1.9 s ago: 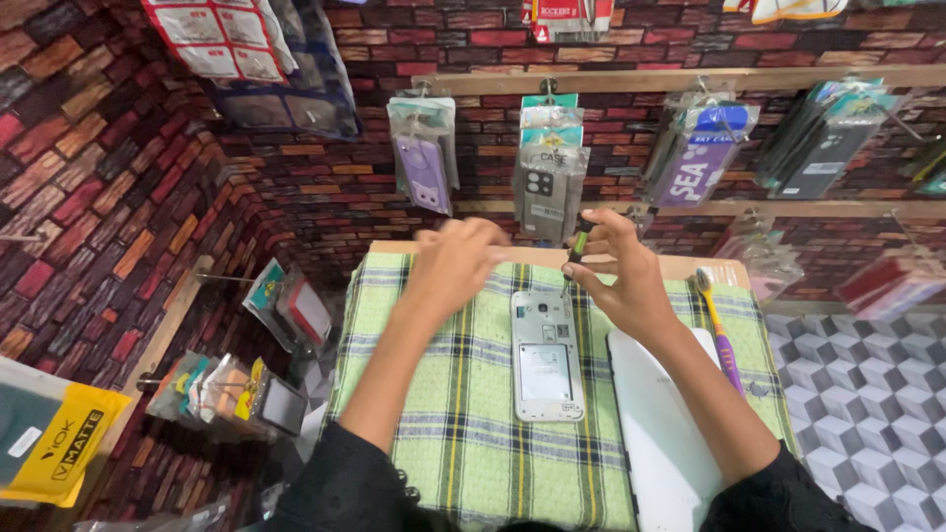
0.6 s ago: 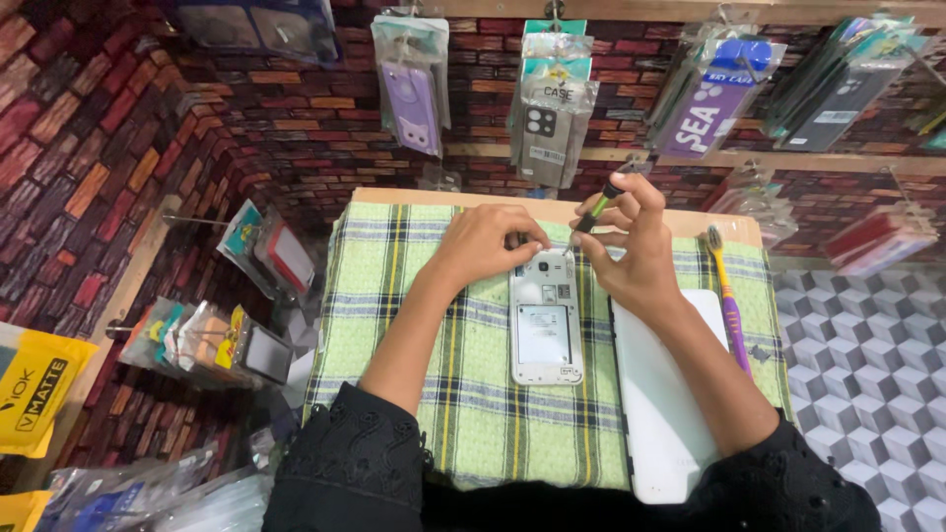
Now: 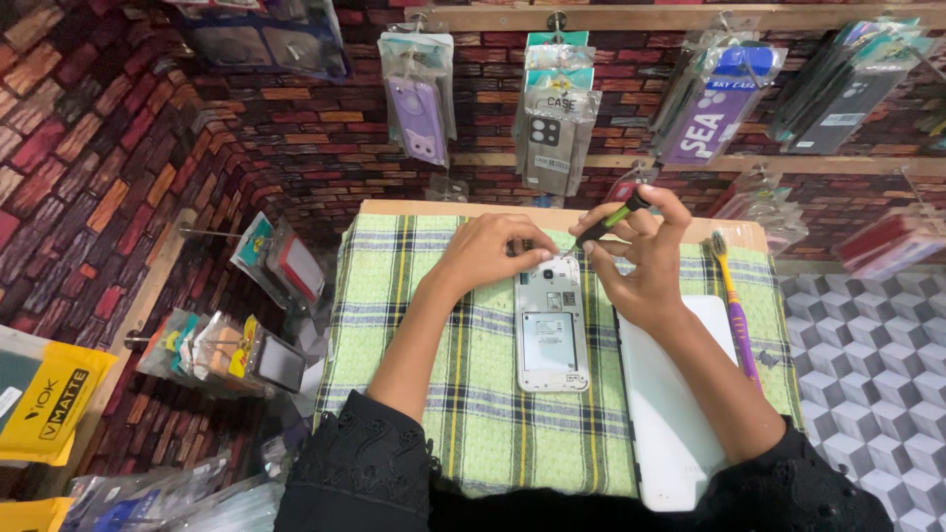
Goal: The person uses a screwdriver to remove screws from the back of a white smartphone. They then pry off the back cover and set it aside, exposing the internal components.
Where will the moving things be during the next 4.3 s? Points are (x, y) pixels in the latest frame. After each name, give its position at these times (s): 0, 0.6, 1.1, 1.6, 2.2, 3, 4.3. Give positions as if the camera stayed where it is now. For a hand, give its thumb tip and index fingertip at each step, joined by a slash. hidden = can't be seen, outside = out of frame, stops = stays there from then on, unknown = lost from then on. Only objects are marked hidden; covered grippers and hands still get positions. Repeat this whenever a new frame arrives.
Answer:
black and green screwdriver: (603, 226) (575, 244) (563, 244) (556, 248) (529, 246) (533, 242) (544, 243)
left hand: (544, 261)/(551, 253) (481, 302)/(487, 292) (511, 270)/(515, 259) (521, 290)/(513, 260) (511, 299)/(515, 254) (511, 299)/(517, 254) (517, 303)/(524, 259)
right hand: (590, 244)/(636, 189) (567, 262)/(604, 211) (552, 258)/(591, 224) (546, 264)/(581, 228) (527, 263)/(546, 220) (529, 258)/(547, 213) (537, 260)/(563, 215)

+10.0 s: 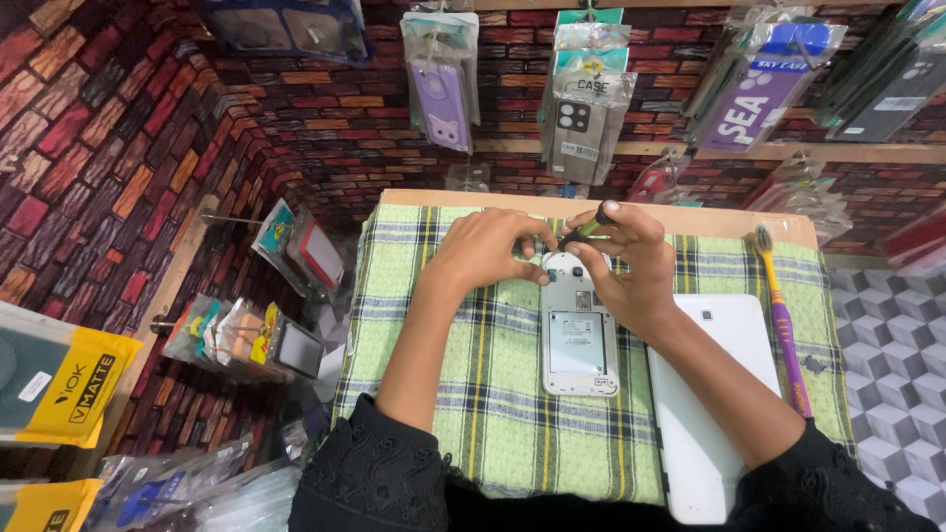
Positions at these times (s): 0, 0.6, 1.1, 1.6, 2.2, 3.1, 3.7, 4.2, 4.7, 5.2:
black and green screwdriver: (581, 232) (582, 223) (575, 228) (583, 228) (607, 223) (640, 214) (590, 285) (573, 298) (572, 307) (580, 321)
white smartphone with open back: (578, 325) (578, 325) (578, 325) (578, 325) (578, 325) (578, 321) (567, 280) stops
left hand: (541, 291)/(548, 251) (540, 292)/(545, 252) (539, 295)/(544, 252) (539, 295)/(546, 253) (547, 272)/(546, 255) (559, 319)/(575, 245) (555, 279)/(563, 215) stops
right hand: (575, 245)/(608, 207) (580, 236)/(614, 185) (563, 246)/(601, 194) (568, 240)/(611, 193) (586, 239)/(644, 192) (619, 230)/(694, 172) (584, 314)/(594, 252) (571, 325)/(576, 272) (577, 327)/(578, 284) (588, 347)/(594, 309)

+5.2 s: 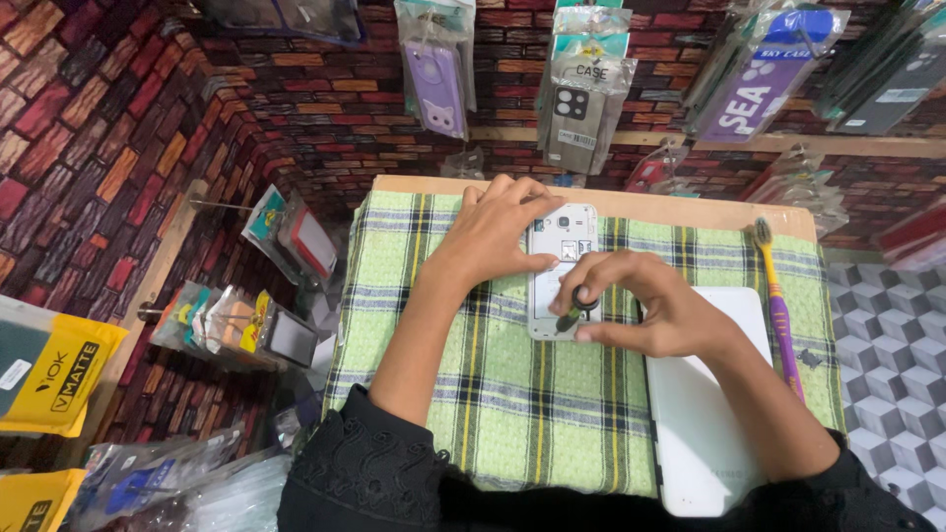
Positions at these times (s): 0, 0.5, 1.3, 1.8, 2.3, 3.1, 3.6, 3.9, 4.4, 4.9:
left hand: (549, 273)/(559, 205) (547, 273)/(559, 205) (549, 272)/(561, 205) (548, 271)/(561, 203) (550, 273)/(562, 205) (550, 273)/(561, 205) (549, 271)/(561, 204) (551, 276)/(561, 204) (554, 271)/(562, 236) (555, 271)/(556, 243)
right hand: (582, 339)/(589, 301) (584, 346)/(594, 307) (583, 328)/(599, 296) (578, 342)/(592, 306) (584, 317)/(601, 289) (576, 332)/(588, 295) (586, 316)/(602, 291) (576, 327)/(591, 291) (577, 328)/(592, 294) (573, 335)/(584, 302)

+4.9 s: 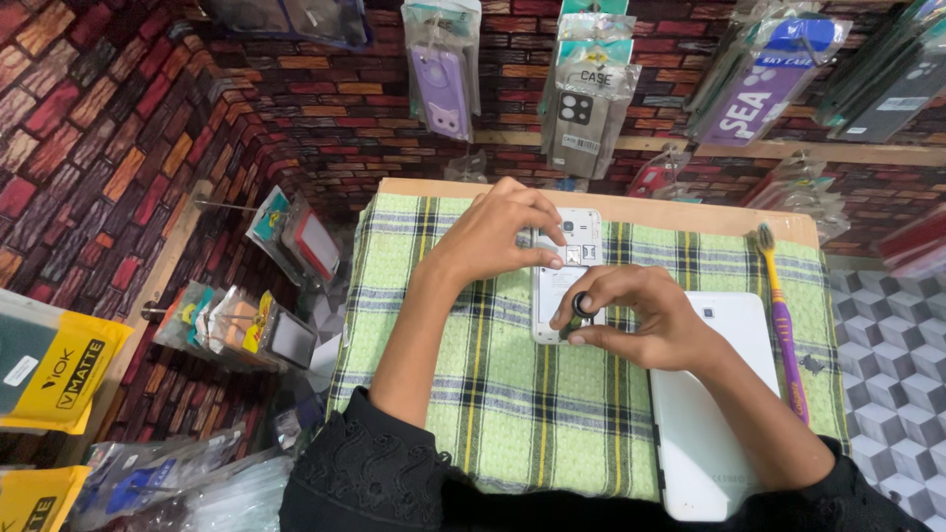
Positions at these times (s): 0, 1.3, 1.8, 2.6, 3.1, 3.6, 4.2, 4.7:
black and green screwdriver: (575, 318) (581, 323) (580, 321) (584, 319) (592, 310) (579, 317) (602, 307) (582, 319)
left hand: (557, 274)/(558, 247) (549, 274)/(557, 241) (549, 273)/(557, 241) (551, 273)/(558, 240) (561, 283)/(573, 263) (554, 286)/(567, 267) (548, 323)/(574, 302) (551, 307)/(568, 286)
right hand: (574, 338)/(586, 305) (588, 339)/(595, 319) (590, 341)/(599, 314) (595, 333)/(602, 310) (591, 331)/(611, 297) (581, 337)/(592, 306) (602, 328)/(627, 292) (582, 338)/(597, 309)

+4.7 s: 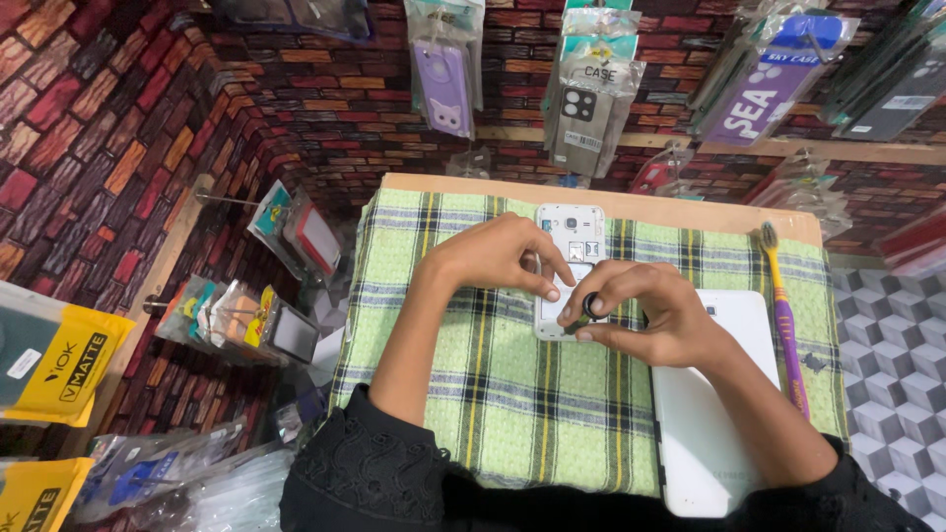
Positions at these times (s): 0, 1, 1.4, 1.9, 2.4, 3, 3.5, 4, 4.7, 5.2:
black and green screwdriver: (584, 316) (592, 316) (614, 290) (622, 274) (611, 298) (597, 319) (595, 314) (589, 310) (602, 317) (601, 309)
left hand: (553, 304)/(570, 283) (548, 313)/(568, 295) (555, 318)/(562, 309) (555, 306)/(560, 296) (513, 266)/(517, 255) (571, 273)/(561, 170) (574, 270)/(563, 186) stops
right hand: (584, 335)/(599, 306) (592, 335)/(608, 307) (611, 311)/(653, 270) (623, 291)/(685, 245) (610, 320)/(628, 286) (597, 337)/(607, 311) (596, 333)/(606, 303) (590, 336)/(591, 297) (604, 334)/(622, 310) (611, 327)/(624, 295)

